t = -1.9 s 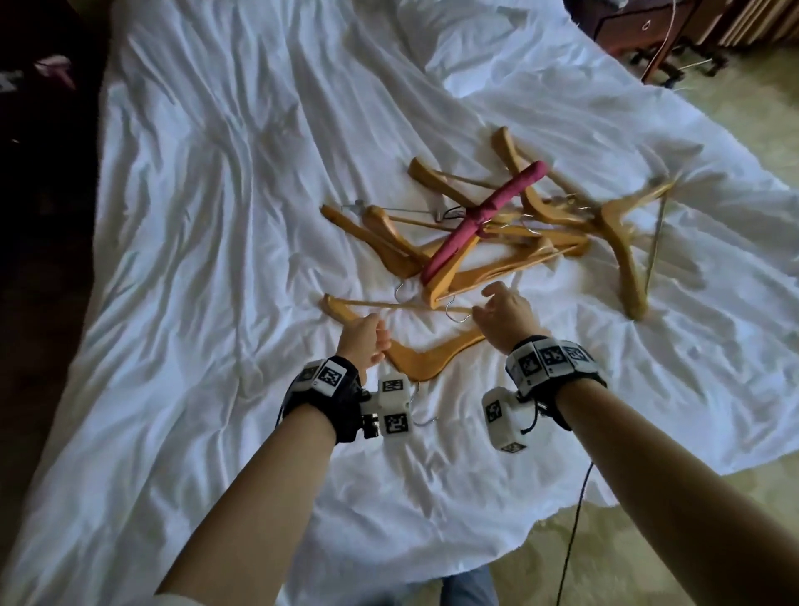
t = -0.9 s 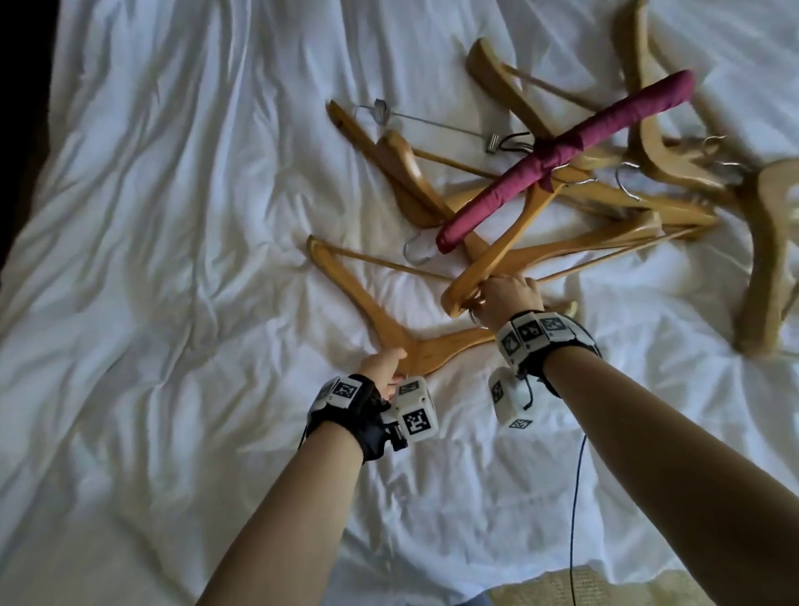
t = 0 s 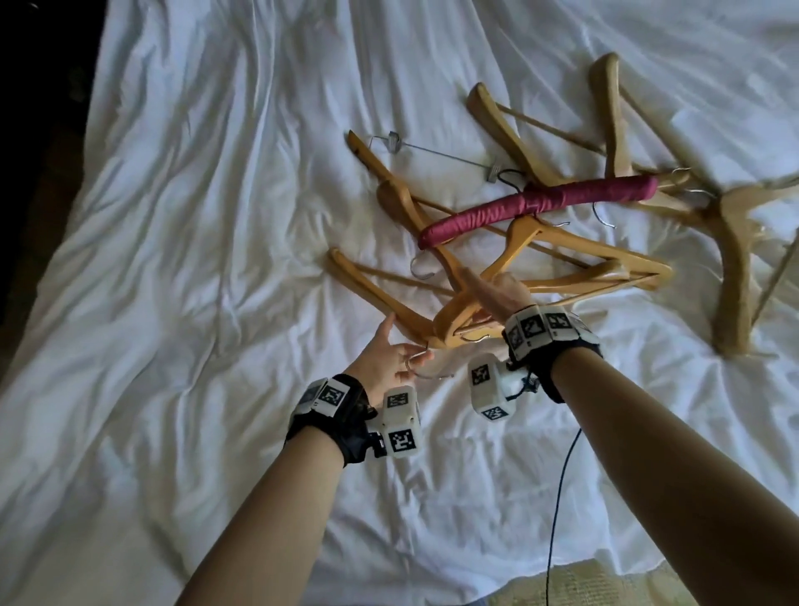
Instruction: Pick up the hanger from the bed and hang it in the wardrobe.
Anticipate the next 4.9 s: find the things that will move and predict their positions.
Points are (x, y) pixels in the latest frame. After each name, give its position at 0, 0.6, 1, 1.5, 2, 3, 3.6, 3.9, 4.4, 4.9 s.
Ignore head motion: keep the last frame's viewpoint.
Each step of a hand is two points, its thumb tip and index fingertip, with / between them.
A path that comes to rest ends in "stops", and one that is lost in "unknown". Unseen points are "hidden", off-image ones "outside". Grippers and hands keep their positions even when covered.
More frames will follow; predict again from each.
wooden hanger: (424, 331) (450, 309) (436, 315) (297, 345) (37, 384) hidden hidden hidden hidden hidden
wooden hanger: (527, 237) (552, 257) (540, 248) (403, 269) (147, 239) hidden hidden hidden hidden hidden
left hand: (411, 344)/(399, 319) (465, 306)/(442, 309) (418, 254)/(426, 286) (266, 224)/(303, 269) outside/(56, 268) unknown
right hand: (452, 262)/(464, 307) (502, 306)/(506, 317) (504, 321)/(499, 321) (358, 346)/(371, 344) (149, 373)/(152, 369) unknown

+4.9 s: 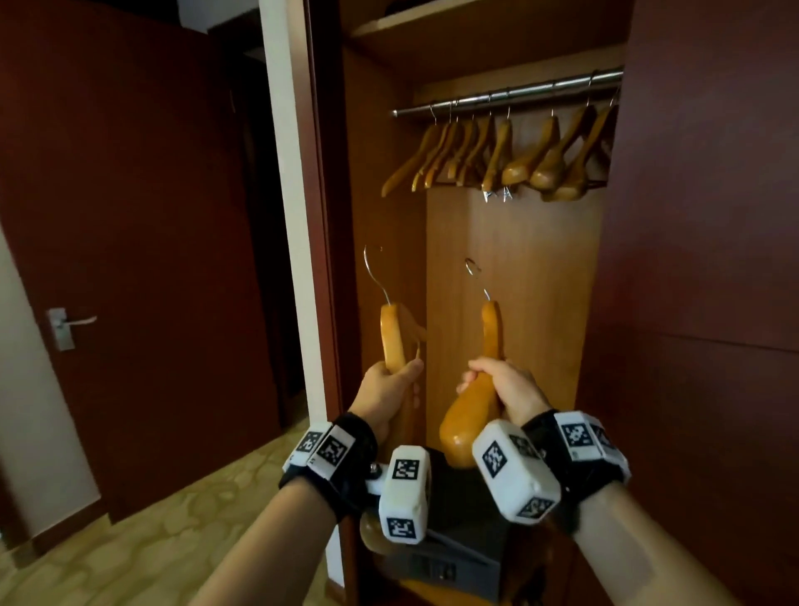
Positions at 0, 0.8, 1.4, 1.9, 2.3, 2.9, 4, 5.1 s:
wooden hanger: (396, 344) (405, 271) (375, 262) (377, 264) (390, 258) (388, 250) (394, 247) (396, 246)
wooden hanger: (487, 360) (463, 274) (413, 255) (419, 244) (434, 222) (435, 181) (445, 147) (433, 162)
left hand: (418, 361)/(415, 373) (418, 281)/(417, 293) (386, 270)/(384, 281) (390, 271)/(386, 282) (401, 271)/(398, 279) (399, 258)/(396, 269) (403, 255)/(401, 264) (407, 253)/(403, 265)
right hand: (466, 364)/(476, 360) (449, 272)/(454, 279) (398, 254)/(400, 258) (405, 239)/(407, 243) (422, 215)/(421, 219) (427, 166)/(427, 177) (441, 134)/(442, 141) (423, 151)/(429, 158)

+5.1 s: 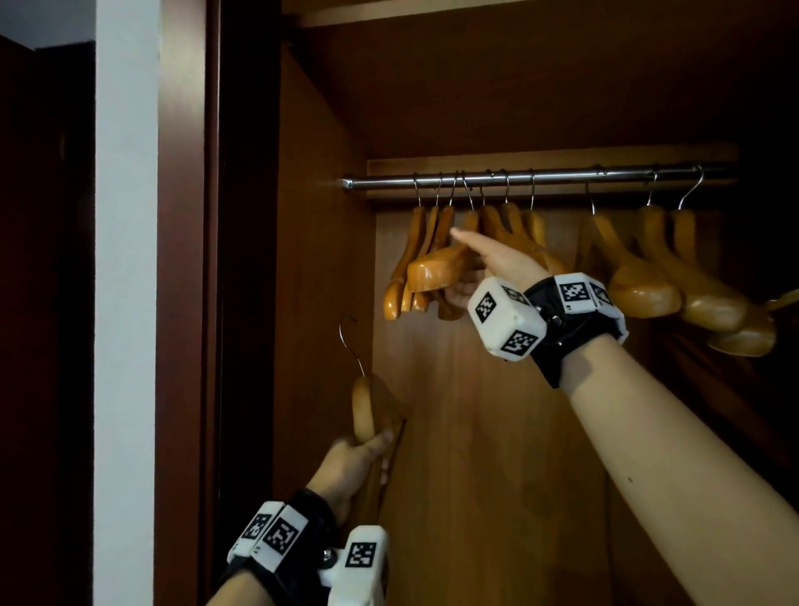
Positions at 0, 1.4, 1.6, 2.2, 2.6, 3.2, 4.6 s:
wooden hanger: (368, 415) (371, 394) (365, 386) (381, 356) (373, 266) (370, 235) (358, 292)
wooden hanger: (454, 260) (490, 276) stops
left hand: (392, 431)/(388, 458) (393, 418)/(396, 428) (384, 396)/(383, 404) (362, 341)/(379, 353) (347, 290)/(369, 304) (296, 325)/(317, 326) (374, 452)/(395, 468)
right hand: (447, 237)/(450, 253) (371, 449)/(367, 461) (350, 450)/(353, 451) (356, 335)/(370, 346) (368, 257)/(367, 269) (370, 224)/(368, 232) (526, 411)/(517, 433)

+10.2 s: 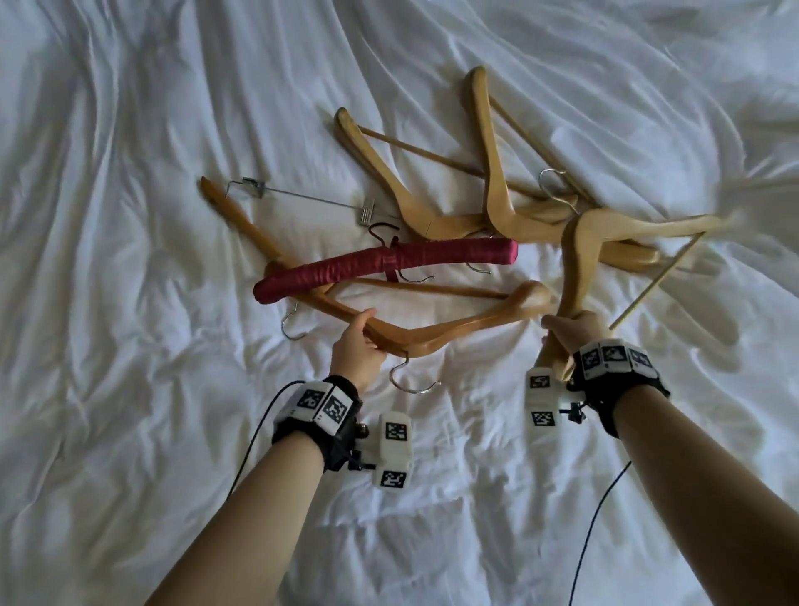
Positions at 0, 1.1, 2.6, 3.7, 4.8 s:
wooden hanger: (406, 337) (416, 213) hidden hidden hidden
light wooden hanger: (587, 240) (594, 182) hidden hidden hidden
left hand: (382, 348)/(370, 310) (458, 264)/(463, 270) unknown
right hand: (544, 323)/(551, 330) (535, 293)/(541, 300) unknown

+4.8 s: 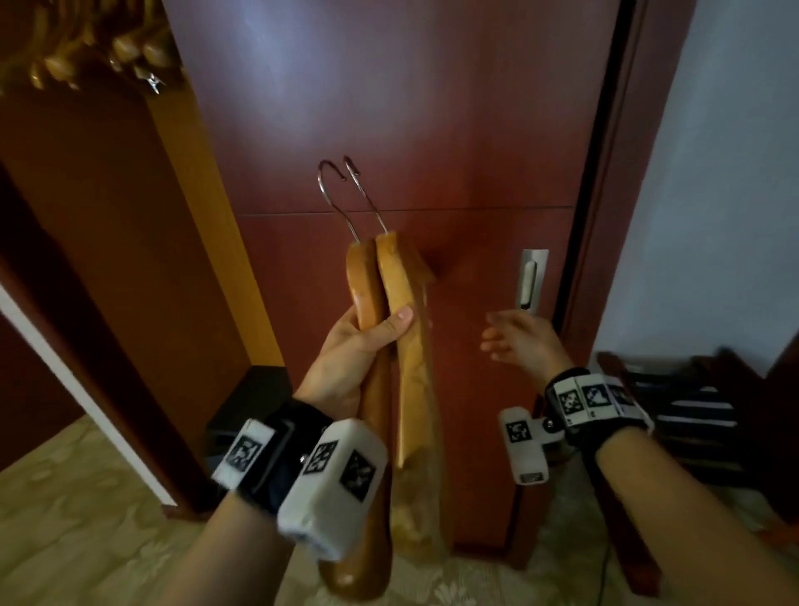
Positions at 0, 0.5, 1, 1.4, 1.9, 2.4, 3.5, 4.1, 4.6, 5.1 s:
wooden hanger: (372, 344) (147, 348) (168, 331) (192, 317) (209, 315) (193, 310) (198, 286) (208, 286) (216, 287) (230, 291)
light wooden hanger: (408, 331) (192, 328) (196, 310) (219, 297) (237, 299) (226, 304) (224, 273) (233, 274) (240, 274) (256, 277)
red-brown sliding wardrobe door with metal handle: (418, 212) (418, 212) (418, 212) (411, 217) (357, 211) (292, 209) (222, 193) stops
plain red-brown sliding wardrobe door: hidden hidden hidden hidden (429, 166) (429, 166) (429, 166) (429, 166) (388, 148) (370, 156)
left hand: (409, 312)/(411, 305) (179, 302)/(193, 301) (181, 283)/(174, 291) (204, 274)/(198, 282) (221, 273)/(215, 278) (209, 276)/(205, 279) (202, 244)/(199, 251) unknown
right hand: (488, 314)/(487, 319) (503, 282)/(537, 276) (500, 288)/(519, 290) (494, 292)/(515, 281) (460, 299)/(479, 273) (391, 298)/(414, 267) (388, 247)/(397, 241) (511, 227)/(564, 215) (519, 224)/(570, 220) (514, 228)/(545, 223)

